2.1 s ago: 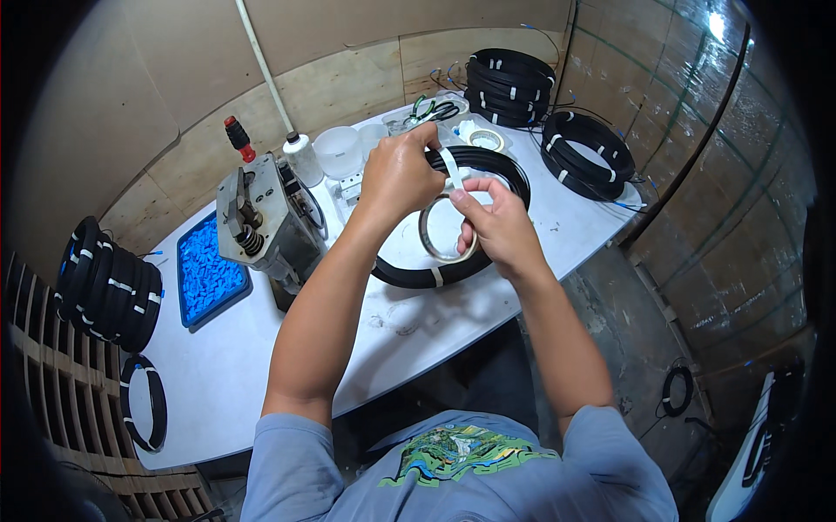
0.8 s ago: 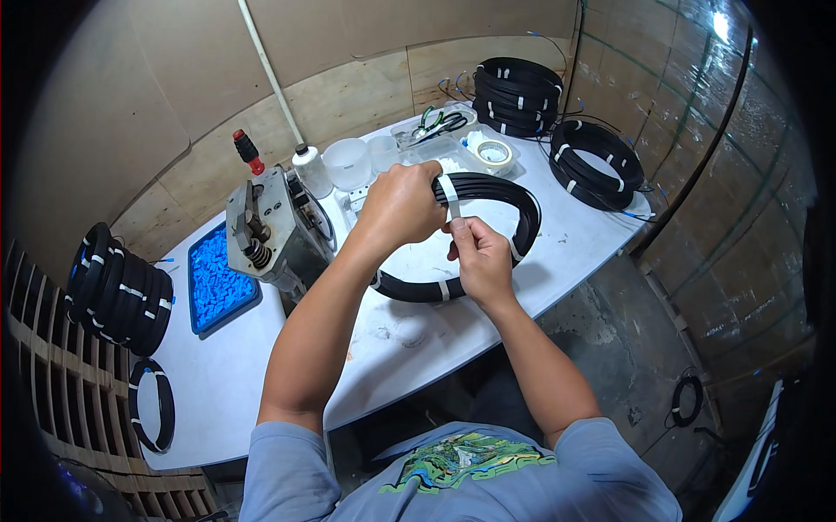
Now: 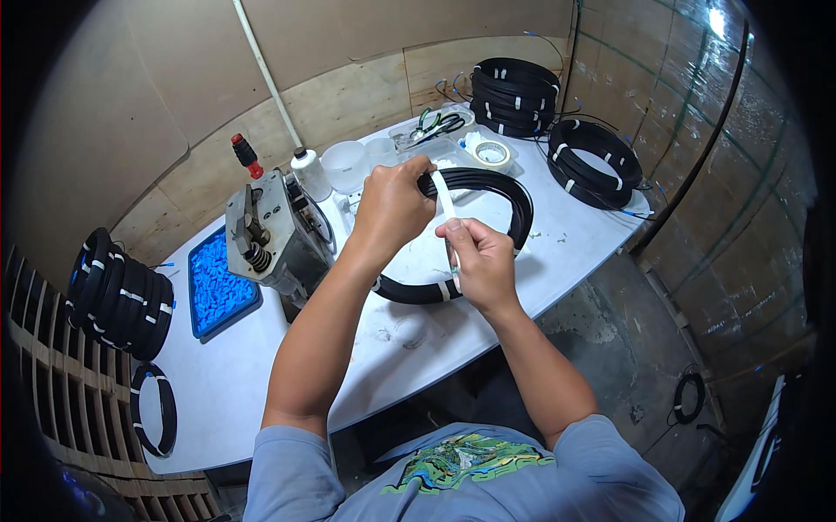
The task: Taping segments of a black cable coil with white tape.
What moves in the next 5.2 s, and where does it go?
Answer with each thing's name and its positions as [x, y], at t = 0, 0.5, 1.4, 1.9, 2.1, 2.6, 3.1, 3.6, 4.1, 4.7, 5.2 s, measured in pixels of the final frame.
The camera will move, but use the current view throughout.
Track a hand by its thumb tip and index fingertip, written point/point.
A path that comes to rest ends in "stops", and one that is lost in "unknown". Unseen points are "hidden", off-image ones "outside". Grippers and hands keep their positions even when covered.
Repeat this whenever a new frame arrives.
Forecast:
black cable coil with white tape bands: [449, 235] [451, 237] [450, 239] [466, 241] [461, 240] [463, 240] [456, 239] stops
roll of white tape: [453, 258] [451, 274] [454, 239] [471, 209] [460, 162] [454, 147] [451, 140] [454, 220] [469, 234] [463, 246] [462, 247]
left hand: [428, 197]/[431, 170] [435, 198]/[442, 171] [441, 204]/[441, 179] [451, 201]/[449, 180] [443, 196]/[440, 175] [442, 194]/[440, 178] [439, 189]/[434, 170] [440, 188]/[440, 174] [446, 186]/[442, 173] stops
right hand: [448, 220]/[435, 233] [450, 232]/[436, 243] [495, 207]/[500, 201] [453, 182]/[435, 181] [449, 164]/[440, 155] [439, 159]/[448, 153] [455, 166]/[467, 125] [455, 292]/[473, 274] [453, 198]/[457, 211] stops

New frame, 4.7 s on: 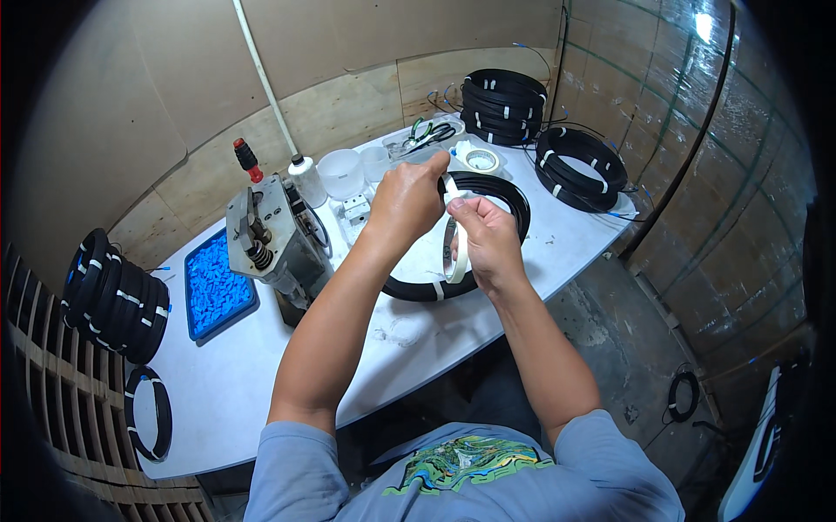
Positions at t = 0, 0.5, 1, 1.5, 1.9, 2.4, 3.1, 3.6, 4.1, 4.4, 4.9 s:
black cable coil with white tape bands: [448, 236] [447, 237] [451, 238] [445, 234] [446, 235] [453, 237] [465, 243] [463, 255] [457, 230] [450, 234] [445, 229]
roll of white tape: [456, 245] [455, 246] [463, 230] [472, 213] [463, 220] [464, 233] [493, 146] [473, 162] [479, 156] stops
left hand: [442, 187]/[437, 173] [442, 192]/[436, 176] [438, 191]/[440, 176] [454, 198]/[432, 176] [461, 213]/[431, 182] [458, 219]/[438, 185] [477, 266]/[456, 219] [487, 309]/[467, 240] [445, 242]/[448, 204] [448, 234]/[427, 175] [376, 228]/[370, 232]
right hand: [452, 200]/[448, 214] [451, 198]/[446, 216] [442, 233]/[450, 238] [457, 227]/[497, 172] [460, 218]/[488, 169] [474, 215]/[466, 201] [485, 158]/[486, 158] [487, 177]/[480, 179] [495, 187]/[472, 157] [493, 233]/[496, 201] [499, 202]/[506, 200]

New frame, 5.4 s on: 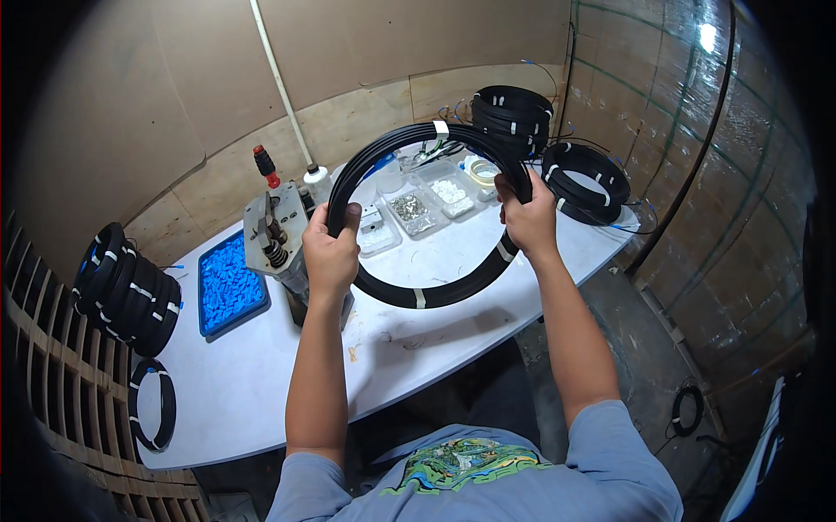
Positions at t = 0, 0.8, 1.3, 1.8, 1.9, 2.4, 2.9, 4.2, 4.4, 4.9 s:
black cable coil with white tape bands: [430, 215] [436, 219] [426, 258] [431, 241] [441, 246] [437, 215] [439, 210] [445, 244] [425, 217] [420, 198]
left hand: [356, 204]/[354, 209] [375, 208]/[363, 198] [333, 210]/[349, 216] [342, 220]/[360, 215] [350, 222]/[379, 227] [361, 222]/[373, 225] [375, 217]/[374, 219] [387, 216]/[379, 217] [354, 209]/[346, 211] [350, 212]/[345, 218]
right hand: [495, 182]/[502, 185] [487, 164]/[487, 159] [523, 223]/[505, 179] [548, 193]/[515, 166] [558, 193]/[519, 172] [543, 169]/[508, 195] [506, 172]/[510, 182] [492, 197]/[483, 160] [492, 187]/[488, 172] [502, 182]/[496, 191]

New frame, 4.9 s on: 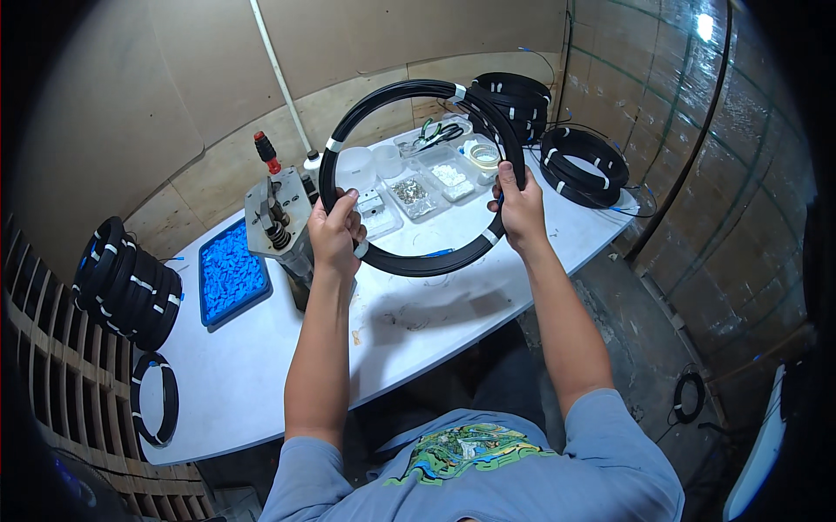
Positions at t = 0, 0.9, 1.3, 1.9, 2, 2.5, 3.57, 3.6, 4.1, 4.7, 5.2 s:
black cable coil with white tape bands: [422, 177] [409, 164] [417, 157] [424, 146] [427, 146] [446, 143] [432, 165] [432, 165] [443, 175] [429, 190] [434, 199]
left hand: [352, 192]/[348, 199] [336, 195]/[338, 200] [342, 195]/[347, 213] [437, 245]/[372, 208] [446, 245]/[382, 212] [442, 247]/[396, 246] [495, 247]/[486, 243] [494, 247]/[486, 243] [405, 171]/[367, 140] [359, 200]/[358, 206] [357, 202]/[344, 187]
right hand: [503, 161]/[497, 171] [479, 187]/[508, 175] [501, 169]/[496, 189] [516, 151]/[511, 175] [518, 154]/[511, 178] [539, 166]/[526, 186] [537, 180]/[511, 192] [536, 180]/[511, 191] [543, 149]/[522, 168] [500, 191]/[504, 184] [505, 181]/[509, 169]

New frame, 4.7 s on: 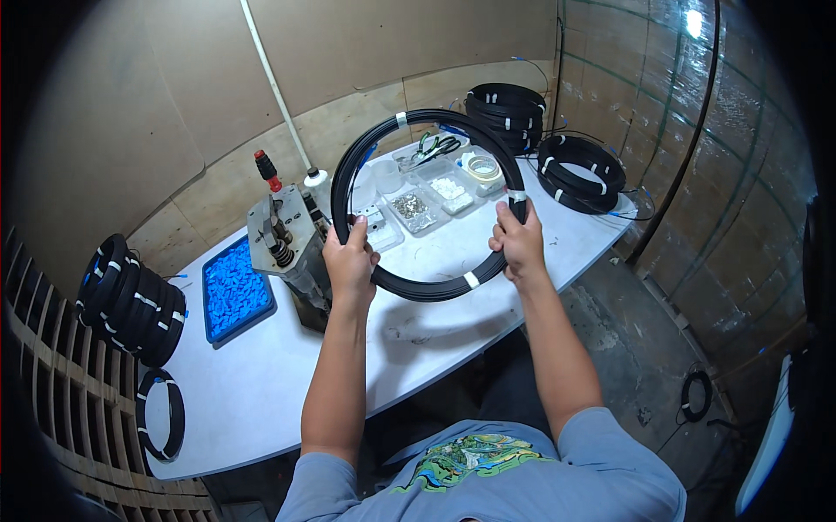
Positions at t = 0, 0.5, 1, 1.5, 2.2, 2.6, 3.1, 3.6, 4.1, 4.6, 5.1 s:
black cable coil with white tape bands: [428, 205] [434, 213] [438, 212] [441, 214] [446, 209] [443, 213] [441, 223] [436, 182] [438, 210] [433, 181] [437, 215]
left hand: [360, 216]/[359, 223] [357, 219]/[344, 204] [358, 219]/[345, 198] [364, 231]/[355, 198] [362, 218]/[361, 196] [377, 222]/[363, 203] [377, 225]/[363, 233] [387, 232]/[383, 240] [370, 197]/[368, 202] [376, 226]/[377, 230] [366, 209]/[367, 217]
right hand: [498, 203]/[502, 195] [503, 193]/[507, 181] [505, 189]/[517, 174] [505, 188]/[510, 175] [519, 186]/[519, 179] [513, 189]/[513, 182] [508, 192]/[507, 186] [503, 200]/[505, 188] [506, 183]/[499, 165] [497, 202]/[500, 194] [501, 191]/[497, 178]

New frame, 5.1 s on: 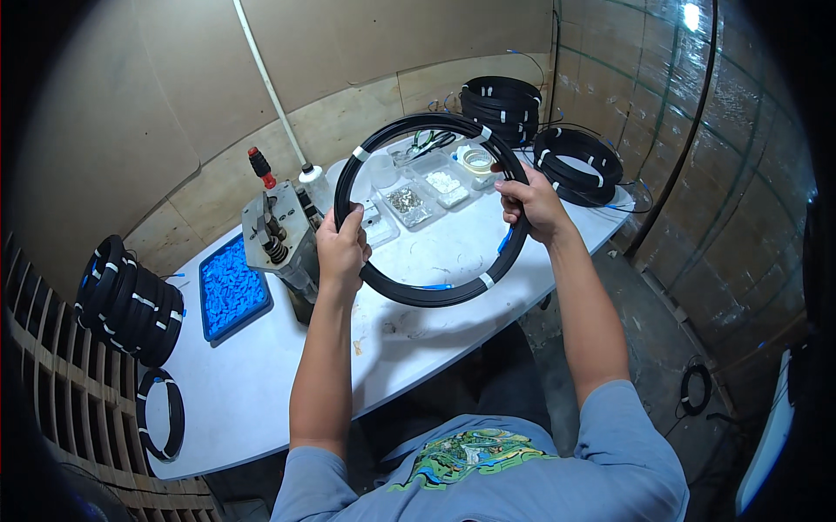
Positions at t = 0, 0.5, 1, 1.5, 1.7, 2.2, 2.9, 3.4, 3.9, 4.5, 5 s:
black cable coil with white tape bands: [432, 209] [445, 231] [433, 186] [438, 225] [434, 216] [430, 210] [435, 191] [437, 191] [438, 184] [441, 187] [443, 195]
left hand: [361, 204]/[362, 212] [389, 217]/[382, 217] [358, 209]/[335, 198] [371, 223]/[370, 238] [358, 207]/[359, 220] [340, 190]/[354, 206] [397, 246]/[364, 221] [394, 244]/[369, 228] [407, 246]/[406, 248] [408, 248]/[396, 241] [389, 227]/[380, 222]
right hand: [498, 184]/[493, 171] [483, 189]/[475, 159] [517, 167]/[520, 156] [508, 204]/[510, 214] [511, 198]/[515, 208] [517, 170]/[502, 187] [529, 166]/[514, 181] [533, 168]/[516, 183] [540, 174]/[524, 187] stops

